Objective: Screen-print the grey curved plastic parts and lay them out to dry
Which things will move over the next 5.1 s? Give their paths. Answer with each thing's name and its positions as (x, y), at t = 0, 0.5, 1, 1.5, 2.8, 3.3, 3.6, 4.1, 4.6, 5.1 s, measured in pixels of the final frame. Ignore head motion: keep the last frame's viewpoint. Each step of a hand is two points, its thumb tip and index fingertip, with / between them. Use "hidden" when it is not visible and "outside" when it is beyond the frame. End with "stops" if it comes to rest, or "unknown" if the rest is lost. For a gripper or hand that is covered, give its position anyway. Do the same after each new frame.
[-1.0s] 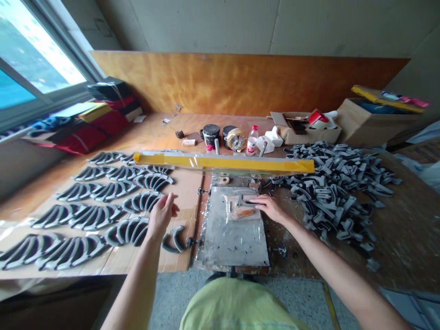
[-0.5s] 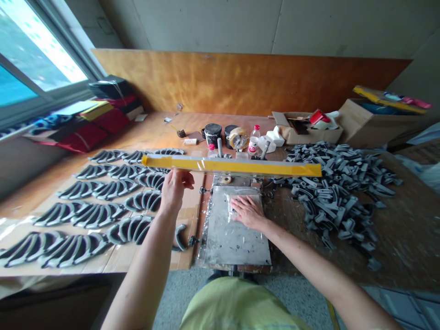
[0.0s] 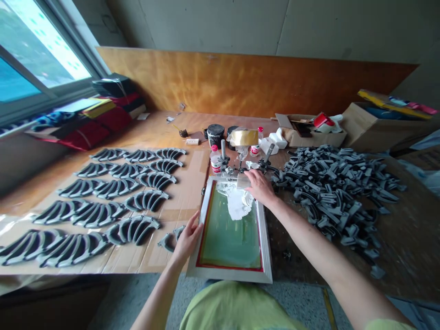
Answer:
screen printing frame with yellow taped edge: (233, 201) (231, 229) (231, 230) (235, 197) (222, 169) (233, 168) (233, 195) (231, 228) stops
small squeegee: (243, 181) (245, 209) (243, 204) (242, 168) (242, 168) (242, 168) (242, 168) (240, 183) (245, 209) (242, 212)
grey curved plastic part: hidden hidden hidden hidden (285, 193) (243, 207) hidden hidden hidden hidden
right hand: (249, 187)/(246, 175) (252, 210)/(249, 214) (245, 206)/(238, 203) (268, 183)/(267, 178) (292, 197)/(289, 196) (247, 205)/(248, 199) unknown

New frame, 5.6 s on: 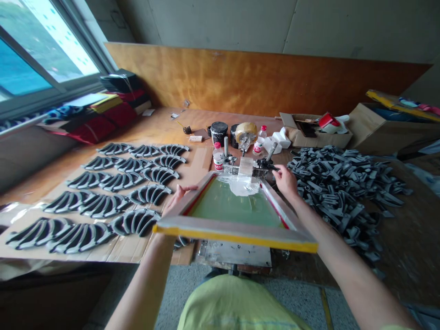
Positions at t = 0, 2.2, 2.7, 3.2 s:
white wiping tissue: hidden (266, 163) (273, 161) (271, 215)
right hand: (270, 174)/(270, 168) (262, 164)/(262, 165) (272, 156)/(273, 156) (273, 212)/(272, 208)

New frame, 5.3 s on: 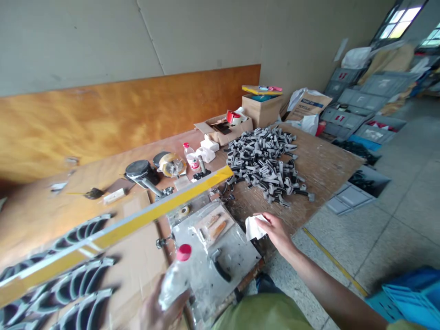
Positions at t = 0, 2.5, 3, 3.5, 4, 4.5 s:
grey curved plastic part: (219, 266) (219, 266) (221, 261) (238, 251) (245, 248) (245, 246)
white wiping tissue: (255, 226) (261, 230) (241, 227) (236, 234) (245, 228) (243, 227)
clear plastic bottle with red cap: (175, 278) hidden (146, 196) stops
right hand: (255, 218)/(253, 216) (264, 224)/(265, 222) (247, 227)/(243, 228) (242, 242)/(231, 240) (243, 231)/(245, 235) (246, 231)/(246, 236)

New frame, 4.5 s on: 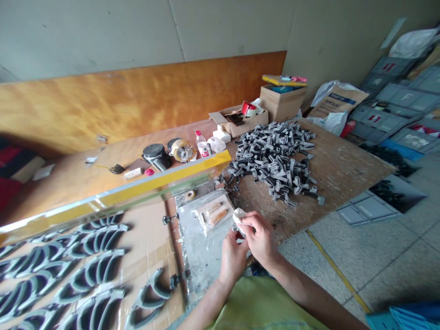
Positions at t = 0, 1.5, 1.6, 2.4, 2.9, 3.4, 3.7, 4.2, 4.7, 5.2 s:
screen printing frame with yellow taped edge: (134, 191) (134, 191) (134, 191) (134, 191) (134, 191) (134, 191) (134, 191) (134, 191) (191, 235) (205, 241)
small squeegee: (191, 172) (191, 172) (191, 172) (191, 172) (191, 172) (191, 172) (191, 172) (191, 172) (191, 172) (199, 195)
grey curved plastic part: (240, 236) (254, 227) (251, 225) (239, 209) (252, 205) (257, 201) hidden hidden hidden hidden
grey curved plastic part: hidden hidden hidden hidden (243, 171) (238, 182) (215, 213) (204, 218) hidden hidden
white wiping tissue: (239, 217) (263, 191) (260, 188) (220, 164) hidden hidden hidden hidden hidden hidden
left hand: (249, 237)/(248, 237) (260, 226)/(256, 224) (256, 223)/(253, 220) (248, 208)/(246, 212) (255, 200)/(253, 206) (254, 209)/(248, 204) (228, 235)/(228, 234) (132, 246)/(138, 235) (119, 257)/(143, 246) (172, 262)/(170, 253)
right hand: (243, 221)/(242, 226) (262, 188)/(262, 191) (259, 184)/(260, 187) (222, 169)/(219, 164) (247, 175)/(243, 174) (241, 178)/(241, 179) (217, 203)/(222, 210) (208, 227)/(200, 216) unknown

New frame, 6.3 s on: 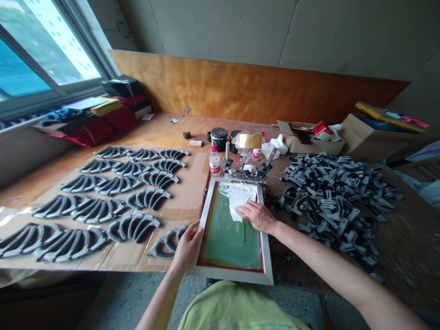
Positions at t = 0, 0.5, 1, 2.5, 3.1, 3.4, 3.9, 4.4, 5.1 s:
screen printing frame with yellow taped edge: (233, 231) (235, 224) (256, 167) (256, 167) (256, 167) (257, 169) (232, 231) stops
small squeegee: (239, 212) (246, 176) hidden hidden hidden hidden (244, 182) (244, 210) (240, 192)
grey curved plastic part: hidden hidden (247, 208) hidden (153, 250) stops
grey curved plastic part: hidden hidden hidden (288, 197) (240, 210) (243, 209) hidden hidden hidden
left hand: (203, 228)/(202, 221) (194, 208)/(199, 208) (200, 181)/(205, 179) unknown
right hand: (247, 212)/(238, 210) (257, 173)/(260, 160) (252, 213)/(251, 210) (290, 199)/(291, 204) (245, 213)/(241, 212) (253, 211)/(247, 205) (247, 187)/(244, 179) (255, 211)/(248, 214) (246, 198)/(239, 190)

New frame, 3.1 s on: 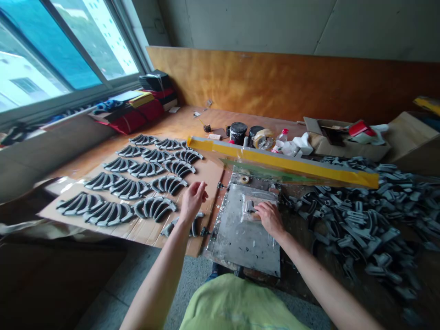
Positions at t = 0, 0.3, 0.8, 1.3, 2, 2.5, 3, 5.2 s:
screen printing frame with yellow taped edge: (282, 165) (276, 167) (242, 227) (241, 226) (241, 227) (268, 181) (257, 167) (257, 167)
small squeegee: hidden hidden (259, 180) (256, 209) (254, 190) (264, 165) stops
bunch of grey curved plastic parts: (189, 226) (189, 226) (189, 226) (189, 226) (189, 226) (189, 226) (189, 226) (197, 148)
left hand: (205, 182)/(207, 187) (204, 154)/(215, 168) (215, 215)/(212, 207) (214, 216)/(215, 212) (214, 215)/(215, 211) (208, 162)/(217, 169) (243, 219)/(246, 227) (208, 159)/(202, 157)
right hand: (257, 212)/(253, 210) (266, 211)/(260, 204) (262, 186)/(259, 177) (268, 211)/(260, 213) (259, 196)/(253, 187) (283, 193)/(284, 193) (253, 223)/(251, 222) unknown

